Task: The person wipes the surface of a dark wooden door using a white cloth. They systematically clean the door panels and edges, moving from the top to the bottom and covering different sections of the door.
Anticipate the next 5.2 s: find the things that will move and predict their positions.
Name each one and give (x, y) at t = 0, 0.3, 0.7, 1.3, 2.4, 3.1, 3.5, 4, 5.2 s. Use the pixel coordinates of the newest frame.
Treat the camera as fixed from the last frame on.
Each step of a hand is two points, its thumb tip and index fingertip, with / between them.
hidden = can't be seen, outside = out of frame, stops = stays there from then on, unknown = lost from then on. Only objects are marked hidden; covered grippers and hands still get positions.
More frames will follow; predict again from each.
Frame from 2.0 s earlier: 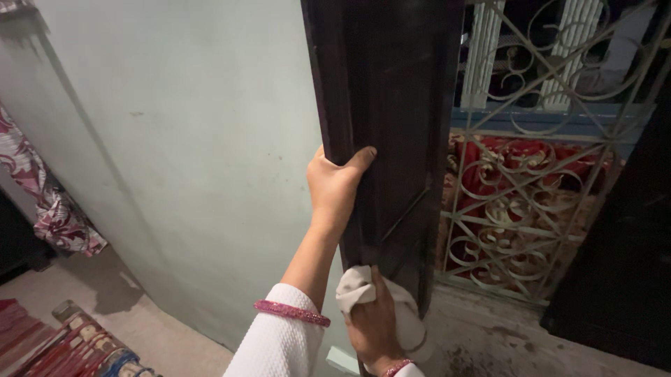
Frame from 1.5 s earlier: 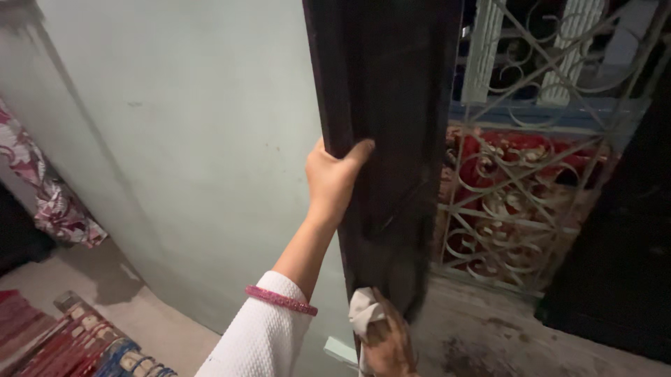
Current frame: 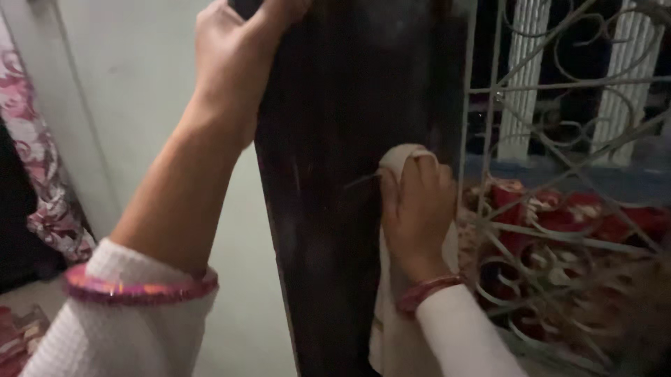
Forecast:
white cloth: (396, 267) (388, 260) (417, 242) (406, 189) (372, 259) (369, 209) (398, 168) (442, 140) (427, 199)
dark wooden shutter door: (351, 157) (353, 167) (367, 174) (366, 158) (379, 144) (366, 131) (353, 129) (363, 121) (356, 144)
left hand: (301, 6)/(294, 10) (311, 13)/outside (313, 66)/(295, 52) (315, 67)/(264, 56) (307, 65)/(258, 58) (313, 18)/(225, 20) (327, 34)/(225, 15) (332, 17)/(248, 24) (311, 107)/(227, 101)
right hand: (382, 170)/(399, 170) (376, 159)/(395, 141) (336, 185)/(347, 152) (339, 88)/(340, 74) (370, 196)/(356, 163) (336, 69)/(330, 52) (385, 29)/(381, 31) (448, 59)/(444, 21) (418, 200)/(418, 191)

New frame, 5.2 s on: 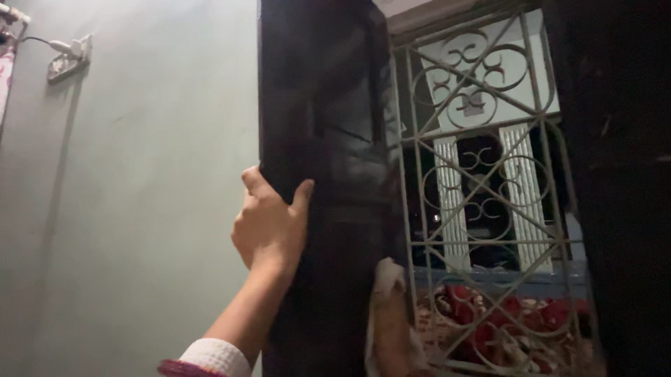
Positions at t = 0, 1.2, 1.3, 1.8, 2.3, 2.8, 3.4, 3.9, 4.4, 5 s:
white cloth: (386, 288) (367, 281) (366, 286) (338, 288) (338, 333) (337, 303) (354, 291) (379, 308) (363, 310) (386, 341)
dark wooden shutter door: (335, 209) (327, 201) (327, 200) (331, 209) (335, 207) (327, 201) (325, 200) (323, 204) (323, 202) (324, 209)
left hand: (309, 182)/(253, 175) (288, 177)/(255, 176) (290, 176)/(254, 175) (293, 179)/(260, 174) (308, 195)/(252, 165) (303, 198)/(248, 178) stops
right hand: (378, 285)/(378, 284) (326, 250)/(319, 236) (324, 248)/(314, 240) (321, 310)/(330, 289) (324, 338)/(339, 303) (316, 337)/(335, 295) (352, 246)/(351, 231) (368, 307)/(391, 296) (354, 258)/(371, 246) (379, 307)/(398, 314)

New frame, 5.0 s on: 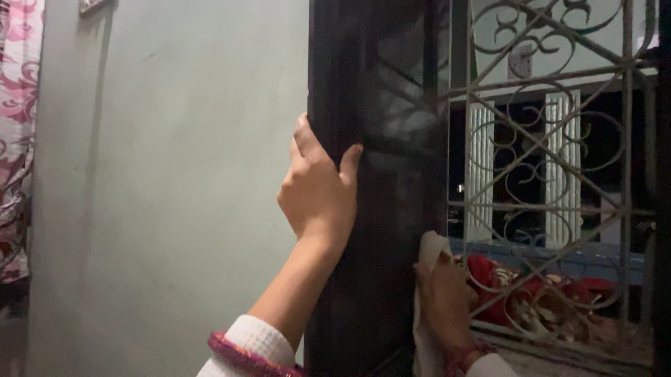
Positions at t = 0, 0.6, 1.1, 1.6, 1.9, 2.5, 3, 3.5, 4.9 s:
white cloth: (424, 298) (434, 327) (433, 273) (430, 251) (437, 286) (435, 363) (427, 337) (439, 346) outside
dark wooden shutter door: (377, 162) (376, 165) (380, 148) (373, 152) (378, 160) (379, 200) (378, 206) (381, 210) (374, 233)
left hand: (355, 147)/(296, 116) (352, 151)/(294, 119) (355, 146)/(295, 118) (355, 146)/(297, 116) (360, 143)/(302, 110) (364, 149)/(302, 115) (362, 153)/(299, 120) (359, 159)/(297, 127) (359, 234)/(301, 209)
right hand: (419, 267)/(437, 274) (444, 301)/(444, 311) (432, 240)/(430, 241) (435, 175)/(433, 166) (441, 209)/(438, 215) (441, 307)/(441, 306) (419, 335)/(423, 326) (385, 303)/(394, 278) outside

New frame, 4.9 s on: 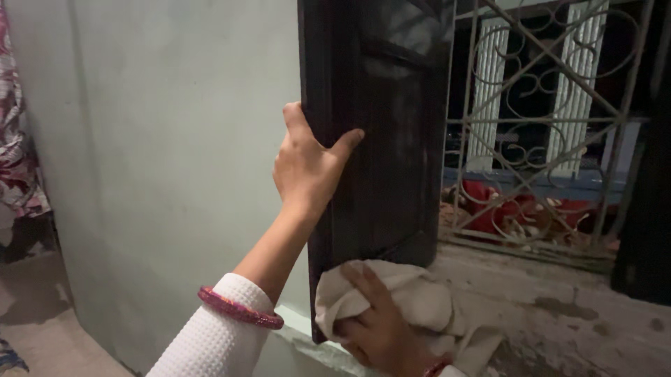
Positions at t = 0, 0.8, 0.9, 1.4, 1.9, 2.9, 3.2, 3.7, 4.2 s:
white cloth: (409, 298) (377, 254) (375, 247) (397, 270) (381, 289) (372, 314) (376, 330) (405, 334) (424, 317)
dark wooden shutter door: (372, 131) (367, 114) (366, 114) (369, 124) (369, 132) (369, 141) (369, 148) (366, 145) (370, 143)
left hand: (358, 132)/(303, 111) (348, 138)/(306, 125) (346, 142)/(305, 130) (349, 138)/(303, 126) (347, 138)/(305, 127) (347, 144)/(303, 131) (348, 147)/(307, 136) (351, 163)/(317, 150) (351, 165)/(319, 144)
right hand: (341, 335)/(339, 323) (364, 192)/(369, 161) (360, 181)/(372, 148) (406, 189)/(423, 185) (385, 226)/(400, 223) (378, 300)/(376, 280) (385, 305)/(377, 279) (409, 274)/(402, 252) (436, 261)/(428, 239)

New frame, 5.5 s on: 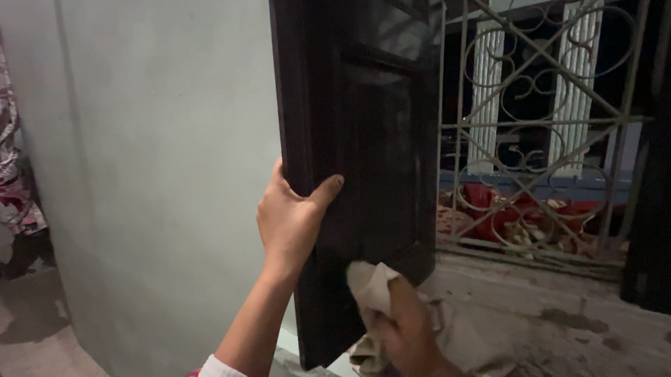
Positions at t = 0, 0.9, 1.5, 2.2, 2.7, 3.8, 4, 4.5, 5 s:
white cloth: (375, 304) (413, 319) (424, 320) (410, 327) (431, 329) (393, 308) (395, 286) (371, 254) (374, 198)
dark wooden shutter door: (359, 136) (359, 145) (359, 153) (361, 154) (360, 151) (364, 150) (362, 144) (362, 130) (346, 114)
left hand: (339, 179)/(311, 159) (343, 179)/(313, 165) (344, 184)/(315, 167) (343, 180)/(312, 162) (343, 180)/(315, 164) (345, 181)/(317, 179) (341, 172)/(314, 169) (337, 177)/(310, 164) (315, 218)/(298, 205)
right hand: (380, 309)/(383, 274) (375, 270)/(394, 259) (396, 250)/(405, 249) (429, 249)/(426, 257) (400, 267)/(403, 277) (325, 260)/(318, 239) (335, 247)/(330, 219) (357, 191)/(363, 186) (361, 133)/(362, 146)

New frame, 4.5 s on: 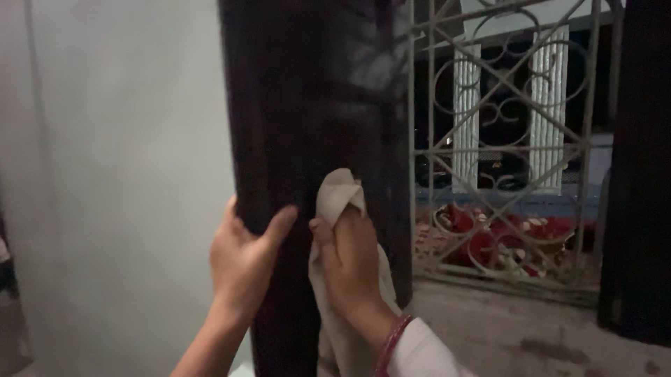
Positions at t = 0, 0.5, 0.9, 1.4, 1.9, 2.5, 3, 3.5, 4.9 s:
white cloth: (333, 288) (333, 230) (291, 187) (233, 33) (287, 54) (560, 136) (632, 237) (627, 258) hidden
dark wooden shutter door: (320, 162) (311, 144) (309, 115) (296, 71) (296, 46) outside (453, 21) (492, 86) (478, 123)
dark wooden shutter door: (640, 168) (640, 168) (640, 168) (640, 168) (640, 168) (640, 168) (640, 168) outside outside
left hand: (293, 211)/(270, 197) (276, 251)/(262, 237) (231, 145)/(241, 154) (199, 13)/(226, 51) (215, 16)/(239, 52) outside (517, 21)/outside (535, 121)/(544, 72) (625, 121)/(605, 114)
right hand: (317, 223)/(327, 217) (319, 166)/(324, 177) (284, 96)/(295, 120) outside outside (565, 64)/(575, 39) (615, 142)/outside (613, 167)/(653, 168) unknown

